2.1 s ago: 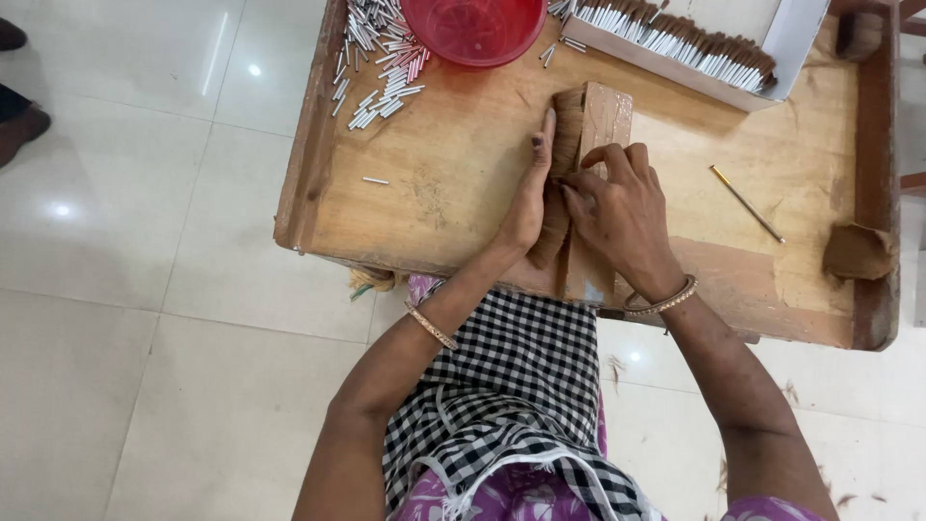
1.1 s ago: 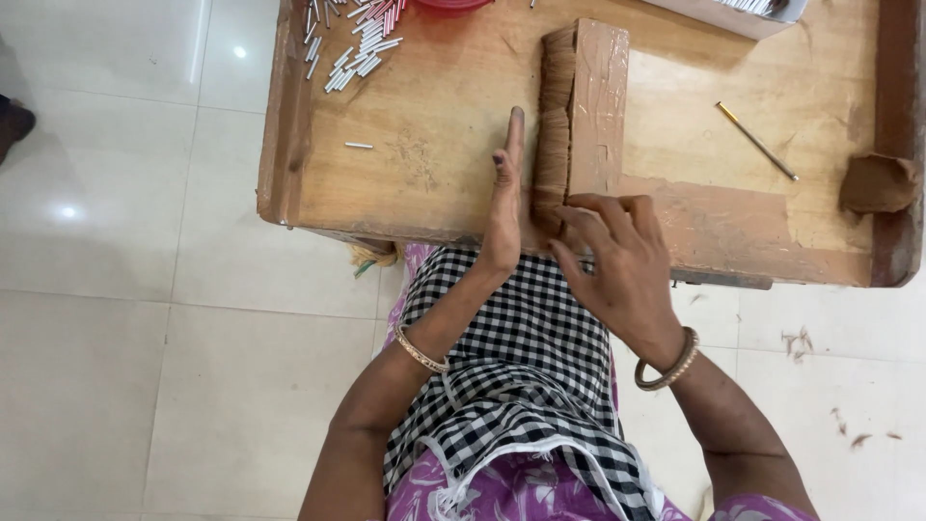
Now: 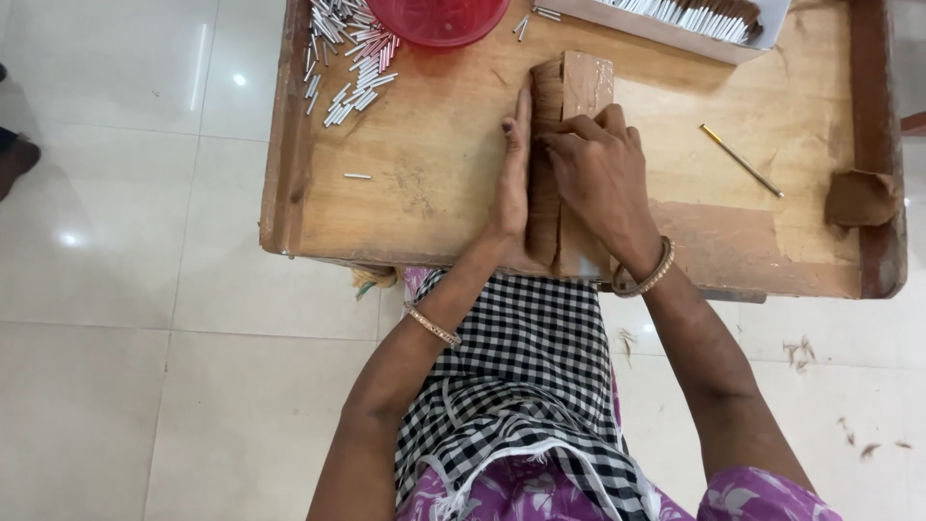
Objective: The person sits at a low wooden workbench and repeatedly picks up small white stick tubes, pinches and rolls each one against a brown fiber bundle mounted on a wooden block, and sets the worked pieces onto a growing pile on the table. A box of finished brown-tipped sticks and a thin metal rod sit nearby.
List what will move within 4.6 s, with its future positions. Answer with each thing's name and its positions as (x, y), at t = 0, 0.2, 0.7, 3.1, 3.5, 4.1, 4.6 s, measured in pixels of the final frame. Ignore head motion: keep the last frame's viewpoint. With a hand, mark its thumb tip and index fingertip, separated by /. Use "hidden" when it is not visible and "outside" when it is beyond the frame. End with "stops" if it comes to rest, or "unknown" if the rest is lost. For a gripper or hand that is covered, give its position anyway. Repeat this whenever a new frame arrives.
small brown fiber bundle: (861, 198) (861, 198) (861, 198) (861, 198) (861, 198) outside outside
left hand: (502, 125)/(524, 85) (484, 151)/(509, 110) (499, 163)/(519, 120) unknown
right hand: (557, 157)/(547, 139) (567, 228)/(567, 200) (550, 203)/(551, 184) (596, 458)/(594, 475) (722, 428)/(719, 429) (844, 327)/(882, 238) (868, 329)/(885, 253)

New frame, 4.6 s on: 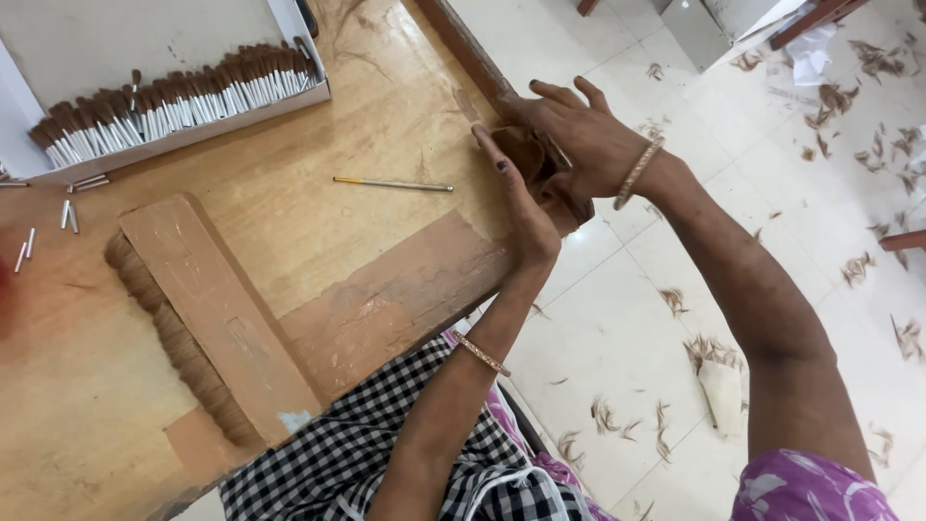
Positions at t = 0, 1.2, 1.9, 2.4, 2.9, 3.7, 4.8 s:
red plastic bowl: outside outside outside outside outside (12, 254) outside
left hand: (496, 163)/(480, 127) (489, 135)/(462, 100) (471, 157)/(477, 115) (525, 392)/(492, 303) (149, 455)/(138, 377) (126, 414)/outside (75, 355)/(15, 341)
right hand: (559, 180)/(510, 104) (566, 165)/(556, 132) (532, 178)/(503, 134) (555, 231)/(545, 212) (239, 402)/(202, 403) (87, 384)/outside outside

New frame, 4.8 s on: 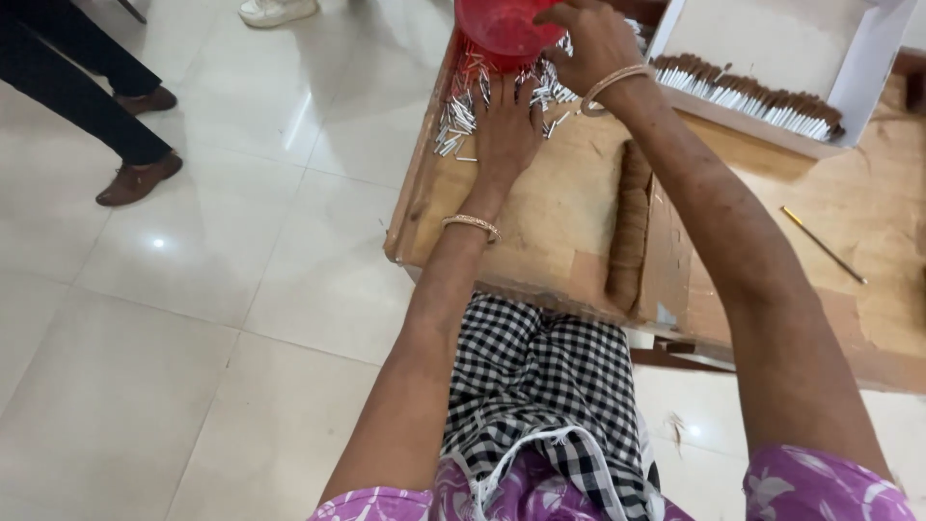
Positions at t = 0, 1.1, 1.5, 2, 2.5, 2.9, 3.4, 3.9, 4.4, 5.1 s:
red plastic bowl: (509, 22) (485, 12) stops
pile of small white tubes: (506, 95) (534, 119) (526, 112) stops
small white tube: hidden hidden (542, 189) (542, 189) (542, 189) (542, 189) (542, 189) (542, 189) (597, 217) (600, 220)
left hand: (537, 107)/(527, 78) (585, 156)/(593, 116) (583, 193)/(592, 164) (590, 207)/(595, 170) (594, 224)/(594, 209) (616, 213)/(615, 203) (609, 211)/(610, 213) (589, 257)/(585, 255) (583, 225)/(585, 219) (590, 229)/(587, 225)
right hand: (551, 57)/(541, 30) (629, 245)/(632, 218) (613, 232)/(619, 215) (615, 229)/(617, 219) (608, 223)/(614, 214) (633, 218)/(637, 216) (643, 224)/(632, 211) (610, 258)/(601, 248) (620, 242)/(615, 229) (628, 232)/(622, 224)

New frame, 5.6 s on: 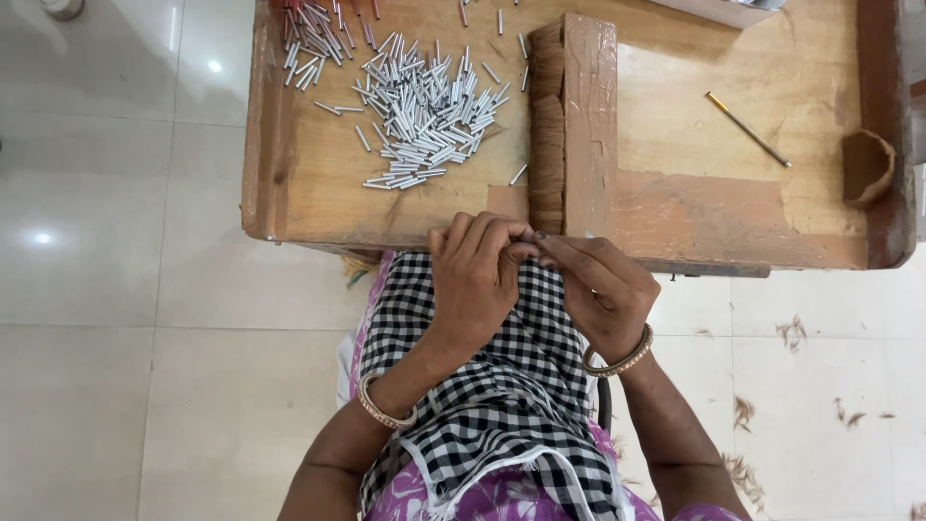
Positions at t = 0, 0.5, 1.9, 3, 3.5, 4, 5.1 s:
small white tube: (535, 253) (539, 251) (554, 283) (647, 100) stops
left hand: (531, 243)/(522, 236) (524, 243)/(521, 246) (535, 276)/(544, 272) (545, 234)/(545, 212) (557, 248)/(551, 243) (538, 262)/(533, 257) (539, 259)/(536, 258)
right hand: (565, 254)/(554, 235) (563, 249)/(559, 228) (581, 279)/(572, 277) (573, 243)/(576, 239) (574, 253)/(575, 234) (563, 259)/(553, 251) (567, 261)/(570, 257)

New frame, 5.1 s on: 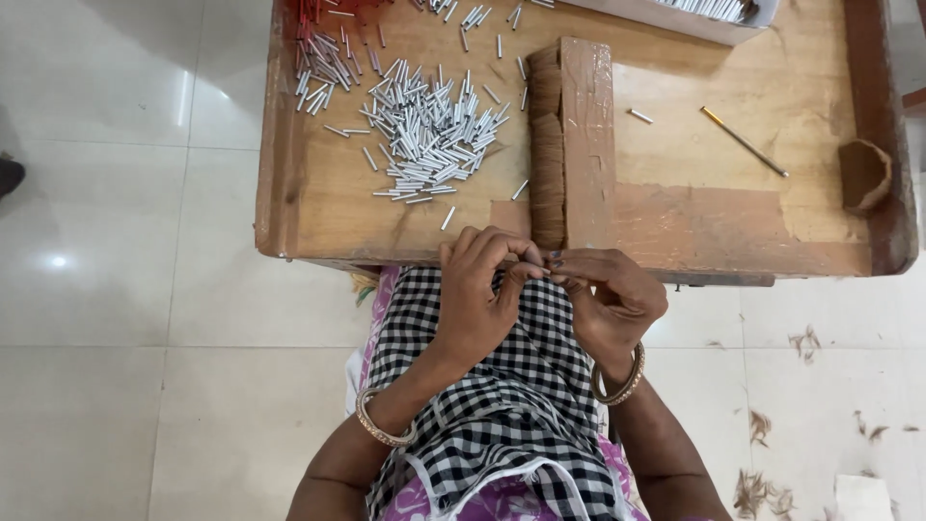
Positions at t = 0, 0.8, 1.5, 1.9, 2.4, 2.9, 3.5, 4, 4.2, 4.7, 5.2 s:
small white tube: (546, 271) (529, 261) (514, 267) (521, 265) (535, 267) (546, 284) (635, 192) stops
left hand: (535, 265)/(532, 264) (520, 254)/(515, 250) (507, 262)/(506, 254) (509, 261)/(510, 257) (513, 264)/(522, 266) (523, 283)/(537, 281) (533, 253)/(525, 203) (539, 239)/(538, 221) (545, 236)/(549, 213) (551, 250)/(549, 248) (527, 263)/(521, 256)
right hand: (563, 266)/(565, 262) (552, 266)/(545, 248) (532, 259)/(527, 254) (552, 264)/(541, 253) (550, 272)/(552, 262) (574, 279)/(562, 279) (554, 233)/(556, 230) (561, 239)/(566, 230) (575, 248)/(583, 246) (590, 246)/(577, 242) (569, 257)/(559, 258)

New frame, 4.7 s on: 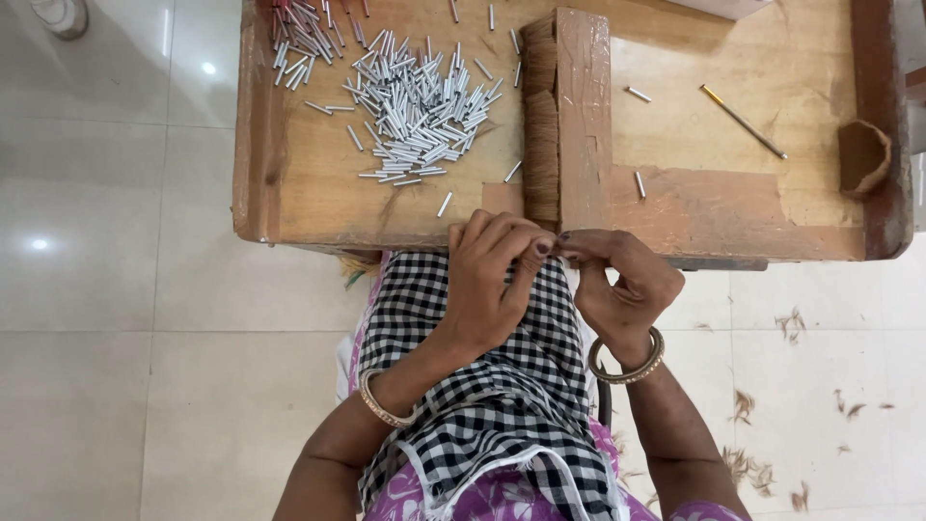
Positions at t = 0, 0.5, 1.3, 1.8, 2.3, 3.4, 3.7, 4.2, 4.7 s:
small white tube: (444, 204) (444, 204) (525, 260) (510, 252) (502, 258) (524, 261) (536, 275) (667, 131) (667, 131)
left hand: (547, 245)/(544, 242) (522, 257)/(515, 250) (512, 254)/(512, 251) (502, 246)/(498, 241) (495, 249)/(496, 243) (505, 256)/(513, 257) (509, 273)/(524, 270) (528, 261)/(515, 204) (537, 231)/(536, 216)
right hand: (587, 240)/(574, 236) (565, 251)/(555, 252) (558, 248)/(550, 248) (547, 257)/(531, 243) (531, 248)/(521, 231) (554, 265)/(545, 251) (569, 270)/(555, 270) (551, 231)/(549, 223) (556, 234)/(561, 229)

